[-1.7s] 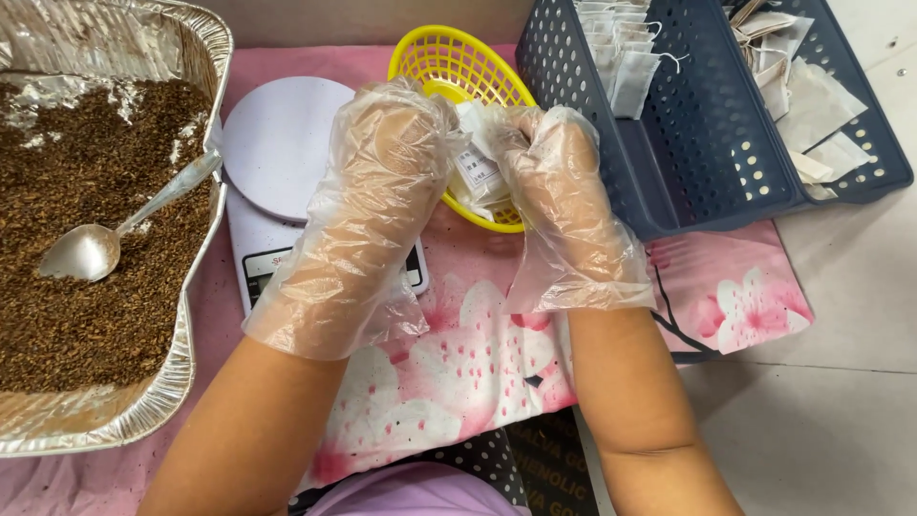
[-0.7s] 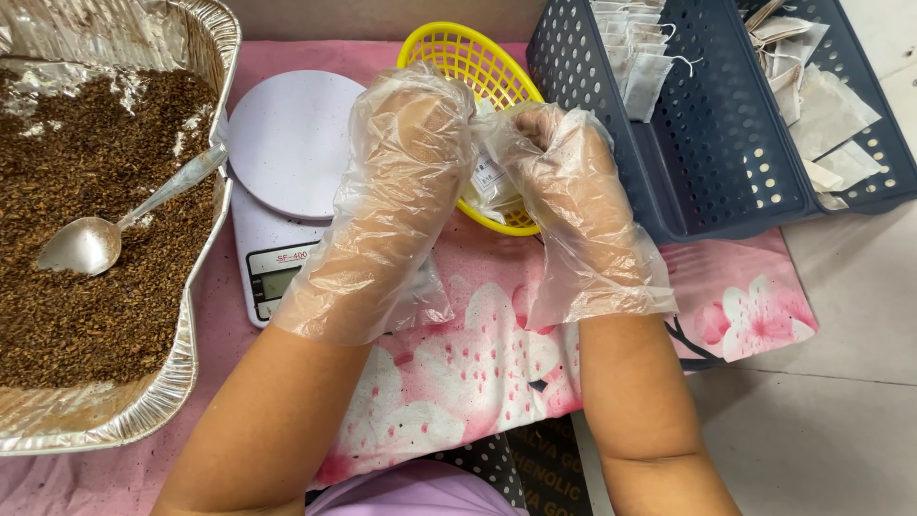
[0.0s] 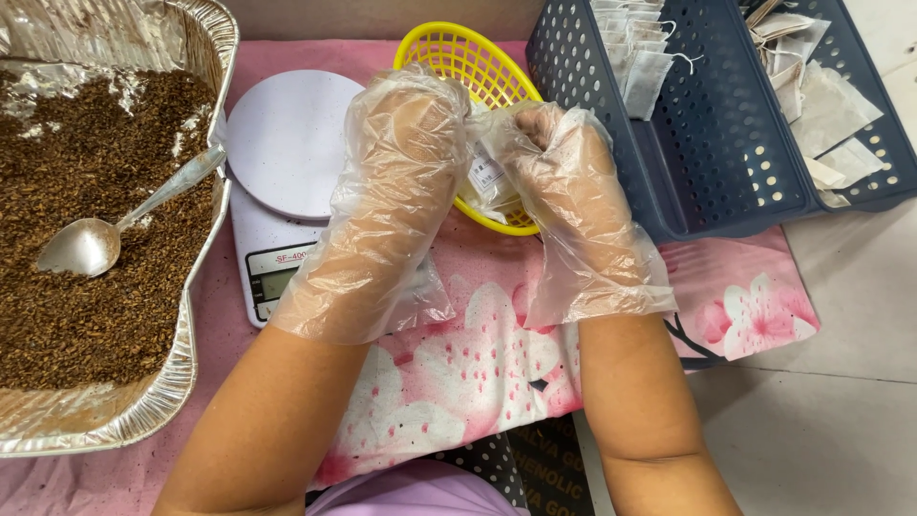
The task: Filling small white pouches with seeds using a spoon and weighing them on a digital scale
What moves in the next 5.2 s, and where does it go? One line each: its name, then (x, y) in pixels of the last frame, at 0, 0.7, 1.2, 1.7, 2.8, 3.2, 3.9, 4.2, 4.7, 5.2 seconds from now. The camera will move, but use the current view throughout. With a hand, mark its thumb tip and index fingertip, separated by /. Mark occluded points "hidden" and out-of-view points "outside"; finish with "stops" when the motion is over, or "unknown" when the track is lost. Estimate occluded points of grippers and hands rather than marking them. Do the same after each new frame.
small white drawstring pouch: hidden hidden hidden hidden hidden hidden (354, 223) (457, 154) (527, 160) (308, 125)
left hand: (435, 114)/(439, 136) (461, 119)/(454, 132) (458, 105)/(445, 132) (482, 84)/(450, 97) (454, 112)/(464, 126) (496, 89)/(470, 90) (372, 229)/(364, 209) (467, 213)/(472, 178) (460, 202)/(458, 159) (301, 206)/(275, 152)
right hand: (488, 127)/(474, 137) (494, 127)/(482, 133) (499, 130)/(486, 139) (498, 127)/(484, 132) (502, 132)/(481, 125) (510, 137)/(499, 130) (501, 144)/(500, 114) (520, 165)/(501, 133) (572, 165)/(572, 124) (284, 174)/(340, 93)

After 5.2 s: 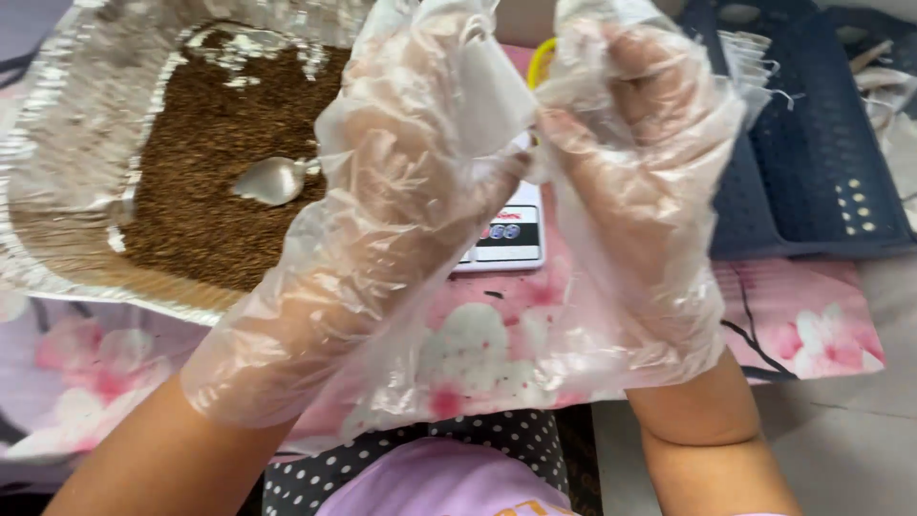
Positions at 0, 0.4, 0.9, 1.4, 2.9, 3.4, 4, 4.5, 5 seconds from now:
metal spoon: (298, 171) hidden hidden hidden hidden (349, 172) (392, 100) (382, 131) (374, 144)
small white drawstring pouch: (494, 97) (245, 118) (200, 114) (234, 126) (244, 171) (186, 146) (190, 172) (167, 169) (197, 161)
left hand: (469, 165)/(460, 117) (308, 143)/(267, 75) (263, 129)/(207, 60) (294, 144)/(243, 76) (299, 168)/(251, 139) (256, 156)/(192, 97) (246, 207)/(246, 173) (227, 208)/(198, 190) (230, 168)/(253, 117)
right hand: (546, 115)/(617, 58) (272, 120)/(278, 31) (238, 133)/(241, 52) (255, 141)/(264, 65) (246, 137)/(250, 67) (378, 94)/(389, 94) (375, 68)/(405, 68) (365, 80)/(391, 82) (369, 80)/(394, 85)

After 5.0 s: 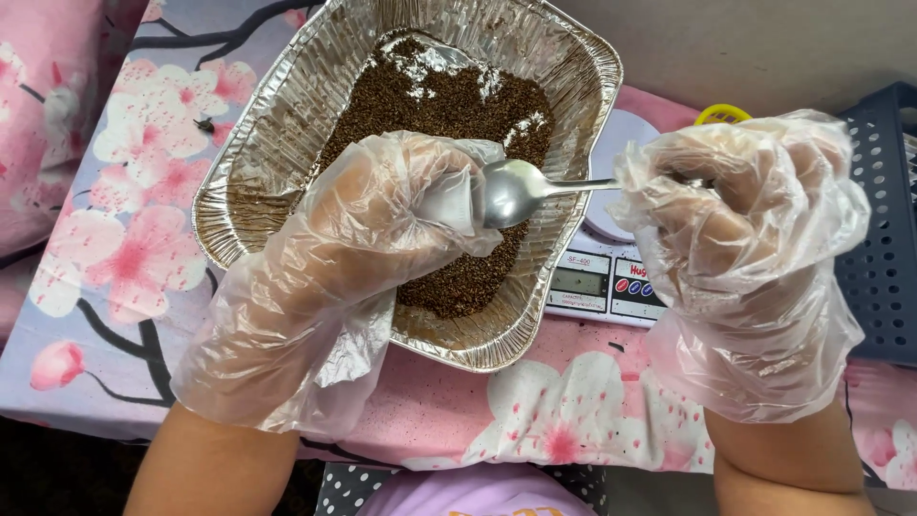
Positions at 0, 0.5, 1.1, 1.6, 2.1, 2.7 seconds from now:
metal spoon: (550, 188) (551, 189) (540, 193) (555, 192) (576, 143) (483, 172)
small white drawstring pouch: (451, 204) (455, 208) (453, 203) (452, 205) (417, 156) (391, 132)
left hand: (493, 222)/(507, 169) (510, 263)/(493, 207) (494, 216)/(510, 206) (483, 231)/(497, 221) (447, 185)/(452, 138) (444, 136)/(427, 113)
right hand: (605, 145)/(626, 153) (630, 139)/(654, 150) (610, 140)/(637, 153) (607, 142)/(636, 156) (627, 129)/(651, 134) (521, 151)/(538, 184)

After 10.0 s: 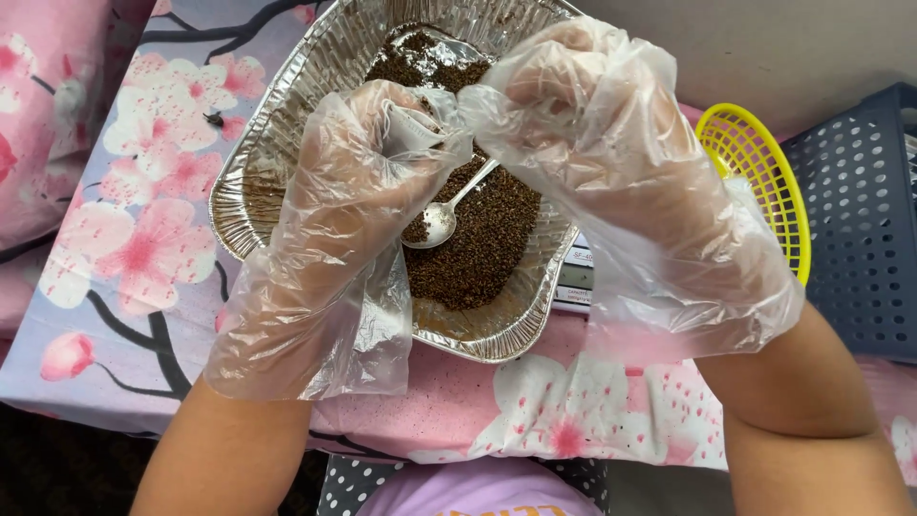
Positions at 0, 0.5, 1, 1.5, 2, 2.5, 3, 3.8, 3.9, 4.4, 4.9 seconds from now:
small white drawstring pouch: (411, 130) (413, 142) (450, 142) (467, 136) (466, 161) (457, 146) (457, 161) (435, 142) (433, 141) (434, 151) (428, 142)
left hand: (467, 143)/(420, 152) (349, 114)/(424, 116) (464, 171)/(440, 193) (493, 202)/(495, 124) (487, 177)/(435, 201) (494, 173)/(494, 176) (495, 203)/(442, 197) (471, 181)/(464, 149) (465, 185)/(460, 151) (475, 197)/(445, 188) (462, 200)/(440, 183)
right hand: (486, 120)/(497, 118) (409, 105)/(451, 123) (489, 83)/(506, 92) (489, 87)/(513, 106) (520, 98)/(535, 114) (492, 95)/(508, 118) (489, 112)/(502, 126) (505, 43)/(526, 100) (522, 34)/(555, 80) (520, 119)/(543, 130) (500, 172)/(511, 175)

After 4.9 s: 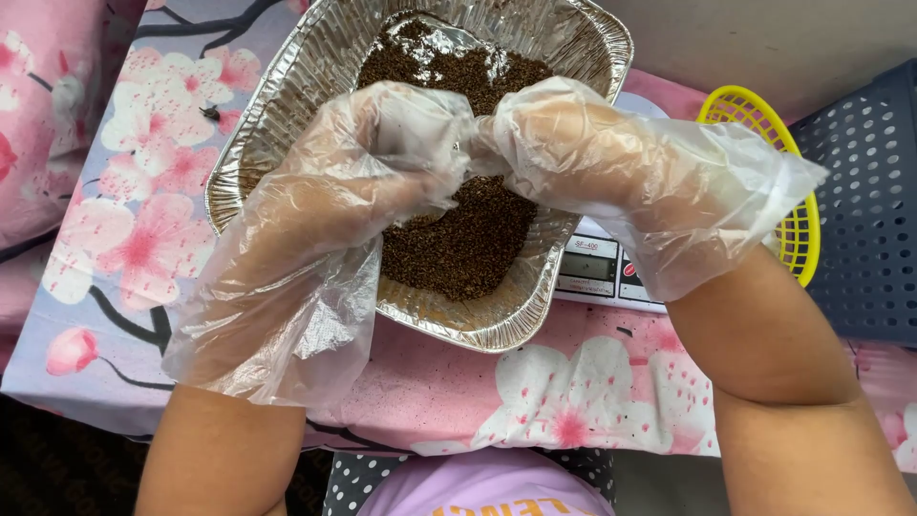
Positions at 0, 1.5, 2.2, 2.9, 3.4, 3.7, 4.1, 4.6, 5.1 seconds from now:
metal spoon: hidden (550, 113) (539, 93) (525, 109) (540, 106) (542, 116) (542, 109) (548, 94) (566, 51)
small white drawstring pouch: (418, 129) (452, 178) (419, 123) (399, 135) (431, 158) (435, 163) (447, 173) (449, 155) (428, 145)
left hand: (455, 188)/(431, 170) (468, 239)/(413, 206) (459, 174)/(446, 155) (437, 198)/(409, 167) (458, 216)/(439, 181) (461, 225)/(442, 190) (460, 230)/(456, 201) (454, 209)/(404, 185) (462, 192)/(471, 175)
right hand: (497, 160)/(507, 163) (626, 83)/(610, 58) (592, 47)/(617, 59) (604, 88)/(601, 107) (681, 134)/(674, 81) (710, 81)/(640, 67) (660, 93)/(667, 116) (689, 23)/(636, 54) (752, 92)/(684, 70)

